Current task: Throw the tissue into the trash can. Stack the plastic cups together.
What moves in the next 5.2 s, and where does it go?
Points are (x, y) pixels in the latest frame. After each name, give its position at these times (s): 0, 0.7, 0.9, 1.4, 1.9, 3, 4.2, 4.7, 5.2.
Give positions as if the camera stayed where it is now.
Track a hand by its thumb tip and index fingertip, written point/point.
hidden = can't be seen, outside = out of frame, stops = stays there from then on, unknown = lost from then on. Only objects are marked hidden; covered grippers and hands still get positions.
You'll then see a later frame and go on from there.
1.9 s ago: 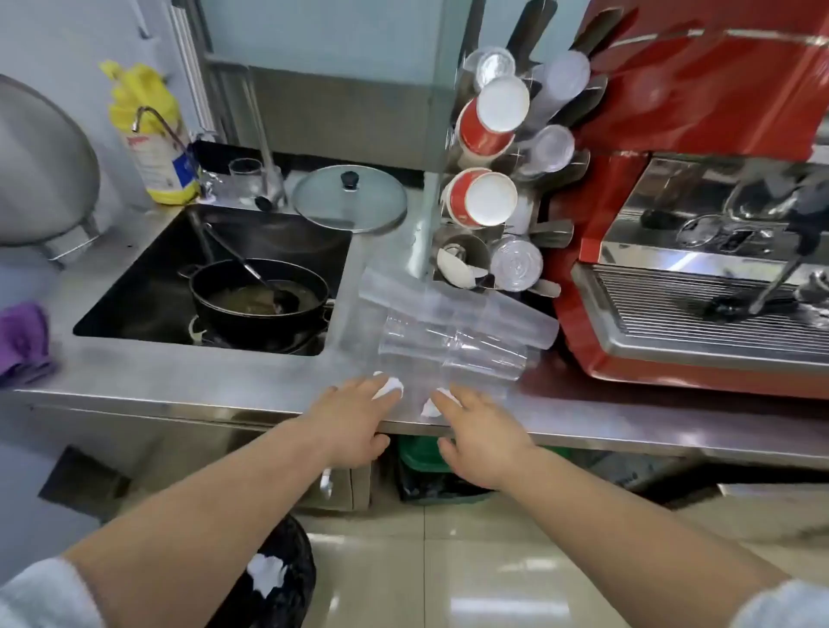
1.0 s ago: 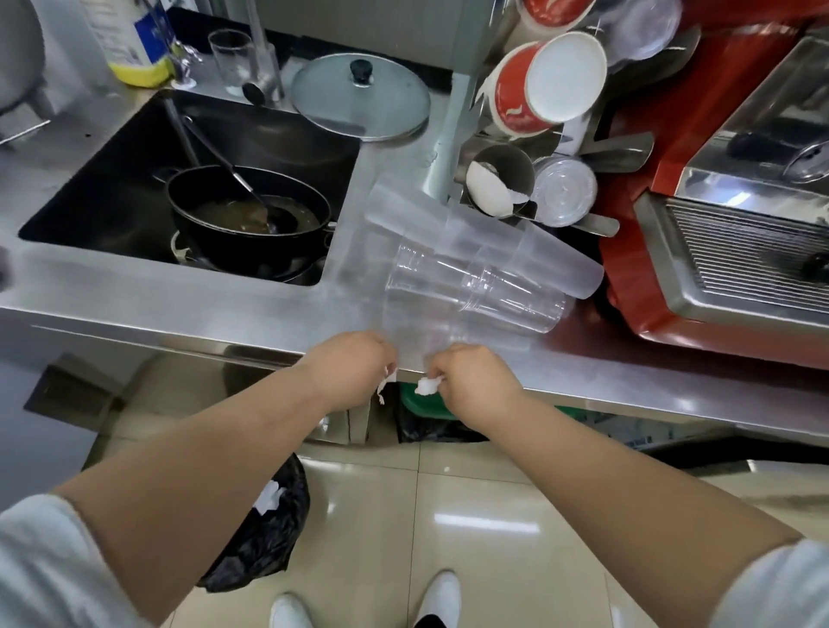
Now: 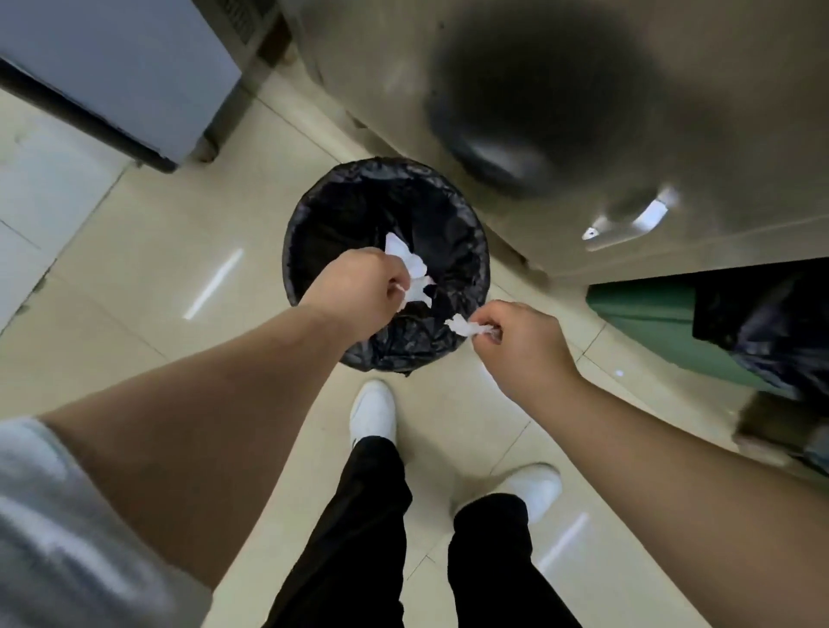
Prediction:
white tissue piece: (399, 287) (376, 287) (380, 293) hidden hidden hidden hidden hidden hidden
white tissue piece: (468, 326) (433, 280) (431, 284) hidden hidden hidden hidden hidden hidden
left hand: (391, 278)/(403, 280) (374, 285)/(383, 281) (374, 290)/(383, 287) (368, 307)/(359, 311) unknown
right hand: (484, 328)/(470, 327) (432, 287)/(432, 275) (426, 292)/(430, 268) (442, 312)/(440, 305) unknown

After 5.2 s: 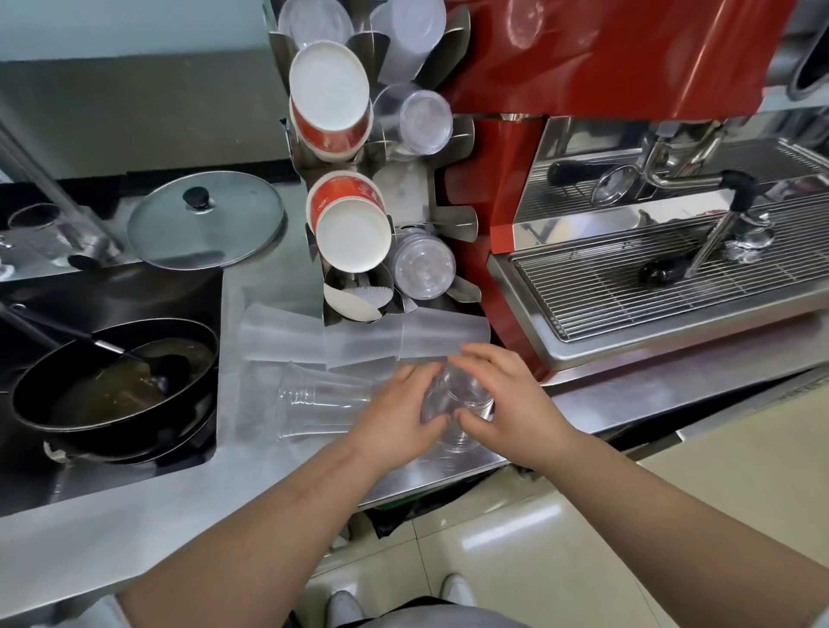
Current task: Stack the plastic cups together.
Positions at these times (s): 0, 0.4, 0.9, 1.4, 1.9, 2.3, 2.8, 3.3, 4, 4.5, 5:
clear plastic cup: (456, 404) (457, 397) (466, 374) stops
clear plastic cup: (326, 401) (326, 401) (326, 401) (344, 411) (346, 408) (317, 454) (320, 461) (307, 459) (312, 453) stops
tall frosted plastic cup: (282, 335) (282, 335) (282, 335) (282, 335) (282, 335) (282, 335) (282, 335) (282, 335) (261, 337) (248, 355) (218, 339)
left hand: (448, 413)/(442, 356) (445, 408)/(445, 354) (368, 395)/(381, 358) (324, 435)/(337, 367) (323, 444)/(318, 363) (320, 488)/(305, 403) (315, 491)/(310, 422) (281, 495)/(290, 418) (261, 361)/(268, 297) (236, 378)/(236, 321) (226, 372)/(209, 325)
right hand: (458, 413)/(451, 357) (461, 401)/(452, 348) (413, 376)/(399, 349) (373, 428)/(363, 381) (360, 426)/(353, 352) (325, 468)/(289, 413) (314, 478)/(281, 426) (286, 436)/(279, 399) (270, 357)/(276, 305) (280, 367)/(268, 329) (220, 323)/(226, 263)

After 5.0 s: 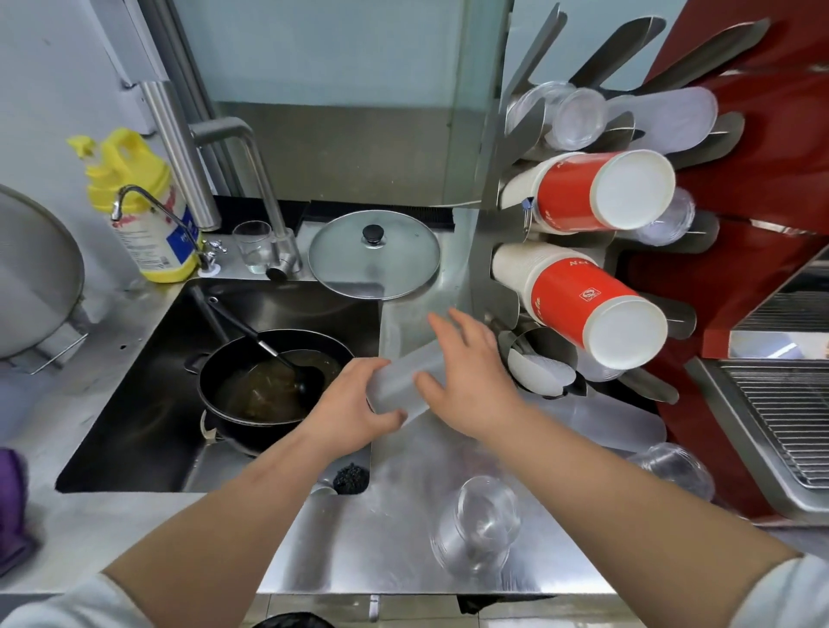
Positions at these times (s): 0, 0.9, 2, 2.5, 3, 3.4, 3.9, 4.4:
tall frosted plastic cup: (408, 382) (415, 349) (428, 349) stops
tall frosted plastic cup: (551, 409) (551, 409) (551, 409) (505, 416) (475, 433) (484, 423) (460, 437) (459, 431)
left hand: (402, 414)/(391, 362) (434, 369)/(427, 335) (493, 417)/(483, 404) (477, 427)/(480, 427) (436, 453)/(446, 388) (476, 453)/(469, 373) (460, 467)/(450, 405) (451, 462)/(449, 390)
right hand: (419, 370)/(432, 314) (435, 354)/(421, 315) (541, 454)/(531, 421) (535, 459)/(525, 403) (501, 465)/(493, 404) (498, 433)/(489, 369) (498, 440)/(469, 395) (491, 446)/(467, 391)

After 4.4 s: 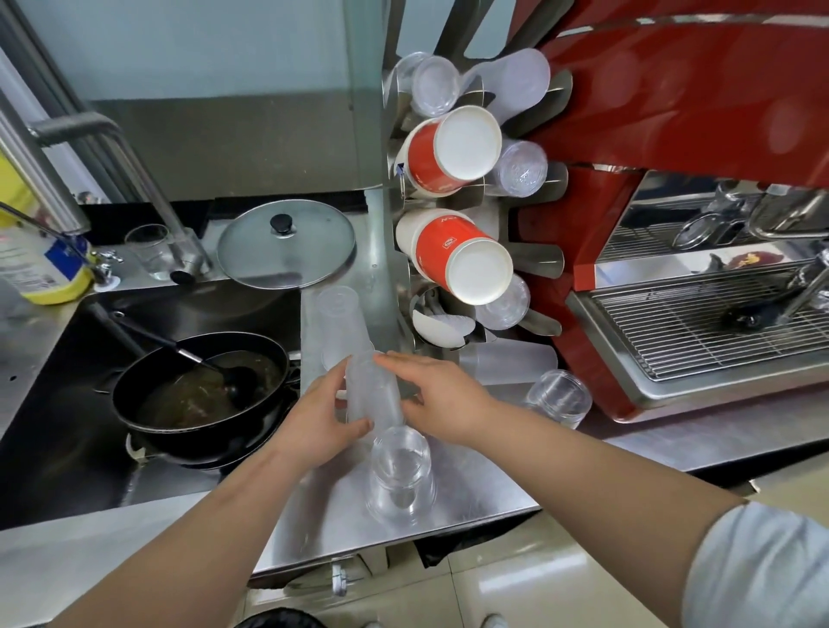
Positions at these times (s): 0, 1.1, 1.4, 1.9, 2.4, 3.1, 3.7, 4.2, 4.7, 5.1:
tall frosted plastic cup: (509, 361) (509, 357) (512, 356) (515, 366) (506, 382) (492, 398) (492, 386) (497, 388) (493, 400) (493, 402)
left hand: (372, 423)/(363, 358) (489, 394)/(517, 363) (482, 397)/(508, 348) (500, 405)/(511, 353) (476, 403)/(494, 361) (471, 426)/(473, 366) (504, 410)/(487, 363) (500, 405)/(491, 358) (485, 406)/(483, 370) (487, 402)/(482, 370)
right hand: (404, 400)/(375, 355) (535, 360)/(532, 361) (529, 362)/(528, 362) (524, 370)/(527, 374) (539, 376)/(538, 383) (529, 421)/(508, 389) (523, 390)/(506, 351) (522, 385)/(496, 338) (505, 396)/(492, 360) (506, 395)/(489, 359)

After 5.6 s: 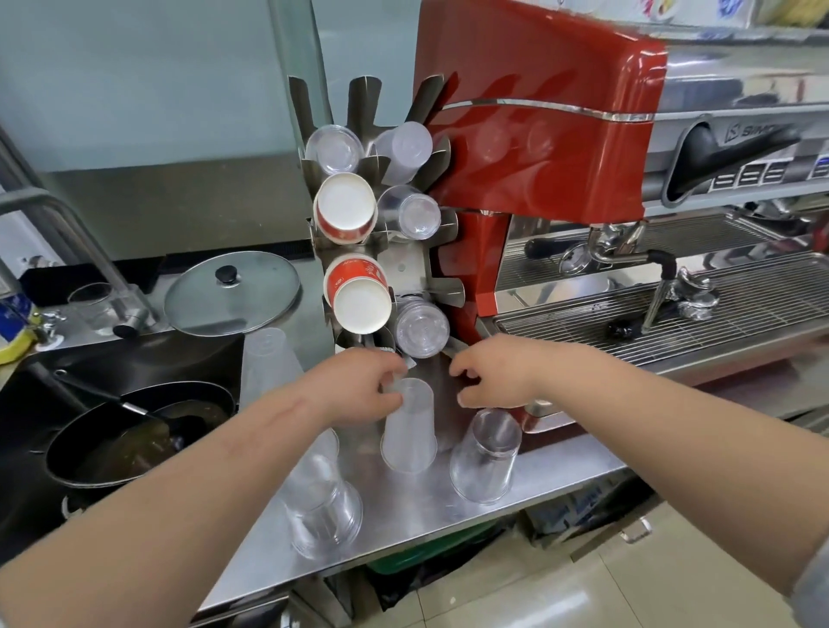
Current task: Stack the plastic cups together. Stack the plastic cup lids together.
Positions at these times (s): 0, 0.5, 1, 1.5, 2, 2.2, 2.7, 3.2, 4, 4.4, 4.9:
clear plastic cup: (486, 456) (484, 455) (492, 467) (427, 438) (295, 455) (310, 487) (380, 493) (395, 497) stops
tall frosted plastic cup: (409, 426) (409, 426) (409, 426) (409, 426) (409, 426) (409, 426) (409, 426) (409, 426) (434, 396) (399, 389) (247, 368)
left hand: (401, 391)/(406, 370) (472, 469)/(469, 439) (494, 475)/(489, 428) (398, 439)/(400, 377) (268, 468)/(261, 408) (288, 518)/(282, 454) (364, 512)/(364, 457) (353, 436)/(355, 403) (421, 418)/(426, 364) (379, 421)/(376, 349) (221, 396)/(218, 333)
right hand: (458, 397)/(451, 374) (514, 458)/(491, 416) (492, 474)/(483, 420) (419, 426)/(402, 349) (288, 462)/(267, 383) (310, 512)/(286, 435) (381, 508)/(363, 446) (431, 439)/(409, 393) (441, 423)/(438, 356) (405, 428)/(401, 335) (248, 407)/(235, 318)

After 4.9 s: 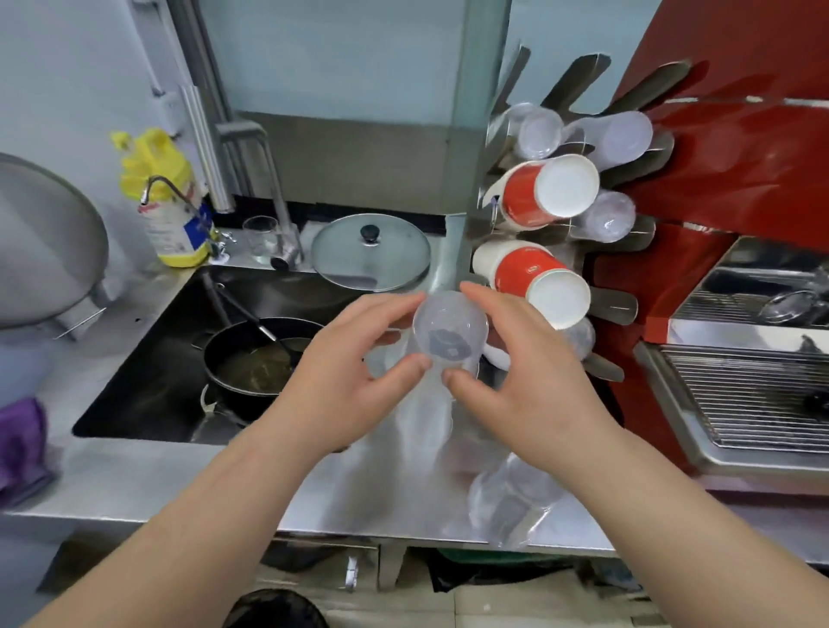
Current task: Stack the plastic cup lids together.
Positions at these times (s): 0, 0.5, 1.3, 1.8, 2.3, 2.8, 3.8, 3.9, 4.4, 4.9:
tall frosted plastic cup: (408, 327) (408, 327) (408, 327) (408, 327) (404, 333) (410, 338) (413, 277) (414, 279) (418, 318) (418, 366)
tall frosted plastic cup: (448, 334) (428, 380) (417, 403) (411, 405) stops
left hand: (423, 354)/(431, 293) (412, 376)/(426, 348) (403, 399)/(410, 369) (389, 403)/(393, 360) (398, 344)/(386, 301) (405, 347)/(401, 319) (401, 289)/(403, 241) (402, 291)/(406, 234) (421, 329)/(426, 257) (418, 372)/(430, 318)
right hand: (445, 372)/(455, 283) (430, 387)/(431, 344) (427, 403)/(430, 375) (421, 408)/(424, 375) (407, 313)/(410, 271) (412, 332)/(410, 294) (403, 261)/(409, 197) (406, 260)/(415, 197) (421, 294)/(432, 242) (422, 354)/(425, 300)

